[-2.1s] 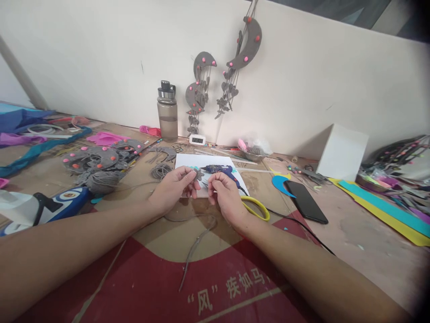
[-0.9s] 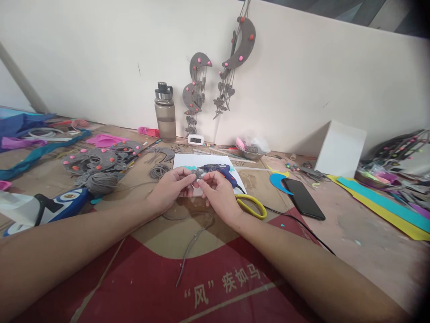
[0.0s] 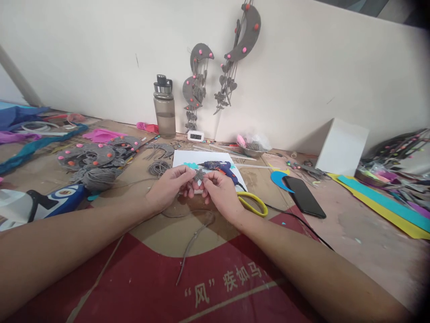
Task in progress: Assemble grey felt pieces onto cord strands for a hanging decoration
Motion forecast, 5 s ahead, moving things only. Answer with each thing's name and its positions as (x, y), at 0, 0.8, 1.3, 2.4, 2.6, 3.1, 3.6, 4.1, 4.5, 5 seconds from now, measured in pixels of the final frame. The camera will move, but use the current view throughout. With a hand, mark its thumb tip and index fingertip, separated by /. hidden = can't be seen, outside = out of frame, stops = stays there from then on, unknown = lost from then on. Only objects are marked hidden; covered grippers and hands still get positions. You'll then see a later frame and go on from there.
small grey felt flower piece: (200, 175) (196, 175) (194, 178) (192, 170) (193, 171) (196, 173) (198, 176) (198, 176) (194, 189) (194, 189)
left hand: (197, 172)/(195, 182) (202, 178)/(195, 182) (202, 181)/(191, 180) (199, 175)/(192, 177) (198, 175)/(193, 178) (197, 176)/(192, 183) (196, 174)/(193, 179) (197, 174)/(193, 176) (196, 175)/(194, 171) (200, 179)/(198, 181)
right hand: (203, 180)/(203, 182) (204, 176)/(208, 176) (201, 180)/(198, 181) (201, 179)/(199, 177) (203, 178)/(202, 177) (204, 177)/(206, 172) (203, 177)/(204, 183) (203, 176)/(204, 177) stops

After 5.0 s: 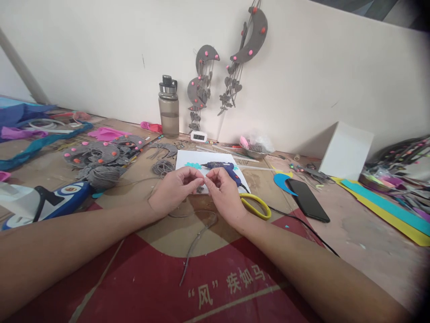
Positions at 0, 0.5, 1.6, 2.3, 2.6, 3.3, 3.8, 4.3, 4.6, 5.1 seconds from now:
small grey felt flower piece: (200, 189) (200, 189) (200, 189) (200, 189) (200, 189) (200, 189) (200, 189) (202, 185) (206, 180) (204, 176)
left hand: (204, 180)/(202, 181) (204, 180)/(199, 184) (205, 183)/(198, 189) (202, 177)/(202, 184) (204, 179)/(202, 182) (206, 181)/(198, 191) (201, 180)/(200, 175) (204, 186)/(203, 176) (204, 181)/(202, 171) (202, 179)/(199, 177)
right hand: (206, 179)/(207, 178) (205, 181)/(208, 177) (203, 182)/(207, 179) (207, 175)/(206, 179) (205, 176)/(205, 179) (202, 182)/(204, 183) (219, 178)/(216, 175) (214, 178)/(213, 172) (208, 177)/(207, 180) (209, 177)/(211, 177)

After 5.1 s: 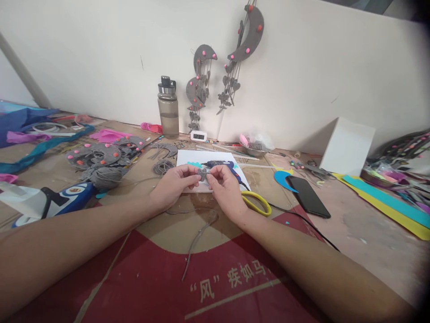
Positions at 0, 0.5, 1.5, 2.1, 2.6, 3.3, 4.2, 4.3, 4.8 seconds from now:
small grey felt flower piece: (204, 174) (199, 170) (196, 173) (199, 181) hidden hidden hidden hidden hidden
left hand: (202, 177)/(199, 176) (200, 174)/(198, 173) (197, 177)/(195, 170) (201, 174)/(200, 172) (205, 180)/(202, 180) (202, 173)/(199, 184) (206, 181)/(200, 181) (206, 181)/(199, 182) (206, 181)/(198, 188)

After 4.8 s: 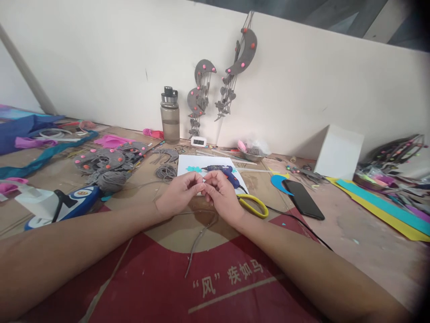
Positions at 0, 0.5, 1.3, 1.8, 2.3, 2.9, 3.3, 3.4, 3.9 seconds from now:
left hand: (207, 184)/(200, 191) (204, 177)/(205, 179) (202, 182)/(201, 187) (203, 182)/(203, 185) (205, 187)/(202, 190) (199, 173)/(199, 182) (203, 184)/(202, 188) (204, 186)/(200, 188) (198, 174)/(196, 186)
right hand: (203, 183)/(206, 181) (208, 177)/(208, 178) (203, 184)/(206, 181) (204, 181)/(207, 179) (204, 185)/(205, 182) (208, 177)/(206, 179) (203, 181)/(203, 183) (203, 184)/(202, 184) (213, 176)/(209, 180)

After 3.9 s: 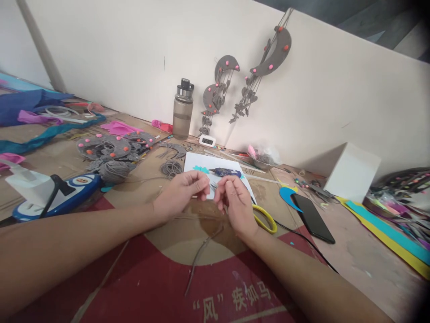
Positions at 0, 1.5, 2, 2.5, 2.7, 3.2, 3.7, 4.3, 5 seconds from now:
left hand: (210, 178)/(206, 190) (211, 186)/(206, 190) (204, 185)/(205, 183) (207, 181)/(205, 180) (208, 177)/(206, 181) (209, 188)/(205, 191) (209, 187)/(206, 192) (204, 192)/(202, 198) (204, 192)/(202, 198)
right hand: (226, 182)/(220, 186) (216, 185)/(220, 182) (221, 182)/(220, 183) unknown

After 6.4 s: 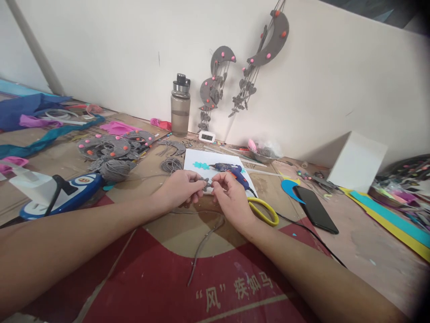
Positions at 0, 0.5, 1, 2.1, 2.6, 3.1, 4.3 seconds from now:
small grey felt flower piece: (208, 183) (207, 184) (206, 181) (192, 157) (193, 161) (198, 167) (198, 172)
scissors with yellow and red handles: (255, 206) (255, 206) (255, 206) (238, 198) (230, 188) stops
left hand: (206, 185)/(201, 193) (207, 189)/(202, 193) (203, 185)/(202, 189) (195, 162)/(191, 167) (195, 164)/(192, 169) (198, 168)/(194, 175) (198, 170)/(194, 177)
right hand: (215, 184)/(212, 182) (214, 191)/(214, 193) (215, 188)/(212, 189) (247, 214)/(240, 194) (240, 202)/(234, 181) (243, 204)/(234, 185) (245, 204)/(234, 185)

